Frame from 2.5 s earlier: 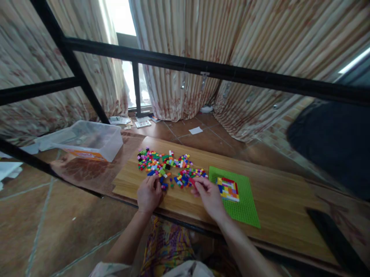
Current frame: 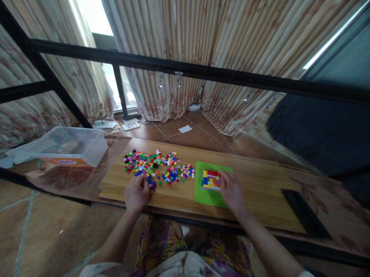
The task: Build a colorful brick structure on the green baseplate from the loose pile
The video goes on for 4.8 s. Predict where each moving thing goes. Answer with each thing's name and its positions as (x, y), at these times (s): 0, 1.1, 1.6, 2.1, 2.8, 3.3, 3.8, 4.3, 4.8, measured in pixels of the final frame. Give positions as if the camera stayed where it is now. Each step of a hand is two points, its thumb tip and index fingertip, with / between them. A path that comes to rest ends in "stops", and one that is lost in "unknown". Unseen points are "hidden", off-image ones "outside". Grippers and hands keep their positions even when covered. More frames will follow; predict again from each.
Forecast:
small dark brick: hidden hidden (153, 169) (221, 173) (224, 173) (219, 173) (219, 173) (219, 173) hidden
right hand: (222, 178)/(216, 172) (156, 175)/(153, 174) (155, 172)/(152, 167) (220, 176)/(219, 172) (224, 174)/(220, 172) (219, 174)/(218, 173) (218, 175)/(217, 174) (217, 175)/(217, 171) (202, 172)/(201, 171)

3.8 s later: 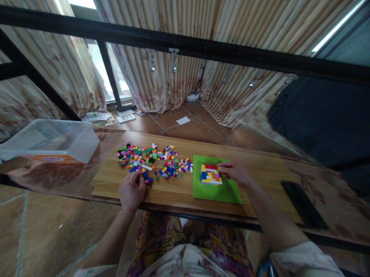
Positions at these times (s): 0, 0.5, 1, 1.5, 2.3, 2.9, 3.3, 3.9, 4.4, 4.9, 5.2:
blue brick: hidden hidden hidden hidden (171, 167) (183, 184) (193, 182) (203, 168) stops
right hand: (217, 169)/(216, 168) (217, 169)/(216, 165) (201, 167)/(200, 165) (171, 165)/(170, 164) (172, 170)/(169, 165) (186, 183)/(186, 179) (199, 183)/(196, 179) (206, 167)/(205, 169) (205, 164)/(204, 167) (205, 168)/(202, 167) (205, 169)/(202, 167)

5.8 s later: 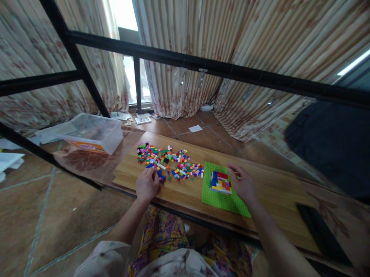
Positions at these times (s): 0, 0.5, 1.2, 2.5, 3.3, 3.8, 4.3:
small red brick: hidden hidden (180, 167) (193, 212) (183, 203) (180, 199) (180, 195)
small pink brick: hidden hidden hidden (195, 210) (185, 203) hidden hidden
left hand: (156, 173)/(158, 173) (156, 174)/(158, 174) (156, 174)/(158, 173) (196, 208)/(196, 209) (185, 200)/(185, 200) (182, 195)/(183, 195) (181, 192)/(182, 192)
right hand: (227, 171)/(225, 167) (196, 184)/(191, 182) (181, 167)/(180, 165) (195, 214)/(190, 208) (186, 204)/(181, 200) (184, 199)/(180, 195) (184, 196)/(180, 192)

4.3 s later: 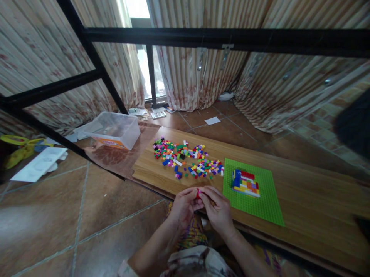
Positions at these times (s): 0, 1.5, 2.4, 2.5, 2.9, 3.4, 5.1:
small red brick: (198, 194) (214, 199) (215, 186) (226, 184) (238, 179) stops
small pink brick: hidden (215, 198) (229, 183) hidden hidden hidden hidden
left hand: (200, 191)/(200, 190) (220, 198)/(215, 193) (219, 186)/(215, 182) (229, 185)/(225, 182) (241, 179)/(237, 177) (236, 178)/(235, 178) (201, 175)/(204, 172)
right hand: (202, 195)/(198, 191) (218, 201)/(211, 196) (231, 186)/(225, 182) (242, 191)/(235, 187) (259, 200)/(252, 195) (267, 201)/(258, 197) unknown

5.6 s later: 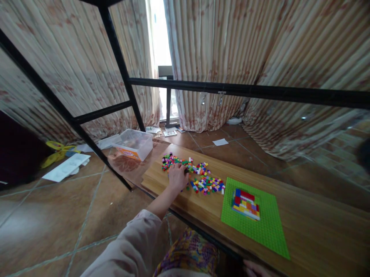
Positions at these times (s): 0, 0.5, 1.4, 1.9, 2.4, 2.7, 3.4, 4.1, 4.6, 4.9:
black brick: (186, 171) (191, 177) (222, 209) (224, 211) (222, 213) (222, 210) (215, 197) hidden hidden hidden
small green brick: hidden hidden (219, 205) (221, 208) (218, 207) (205, 194) (200, 188) hidden hidden hidden
left hand: (187, 174)/(187, 169) (192, 181)/(193, 176) (220, 210)/(219, 204) (222, 213)/(222, 208) (219, 208)/(219, 206) (206, 197)/(206, 194) (197, 194)/(203, 182) (197, 192)/(202, 184) stops

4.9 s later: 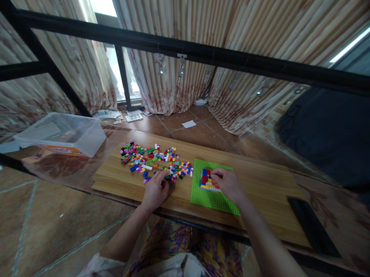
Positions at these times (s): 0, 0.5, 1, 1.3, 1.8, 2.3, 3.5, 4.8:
right hand: (212, 175)/(209, 176) (209, 172)/(206, 175) (210, 174)/(206, 176) (210, 173)/(207, 175) (211, 176)/(208, 177) (211, 176)/(207, 177) (182, 181)/(178, 177) (211, 174)/(209, 176)

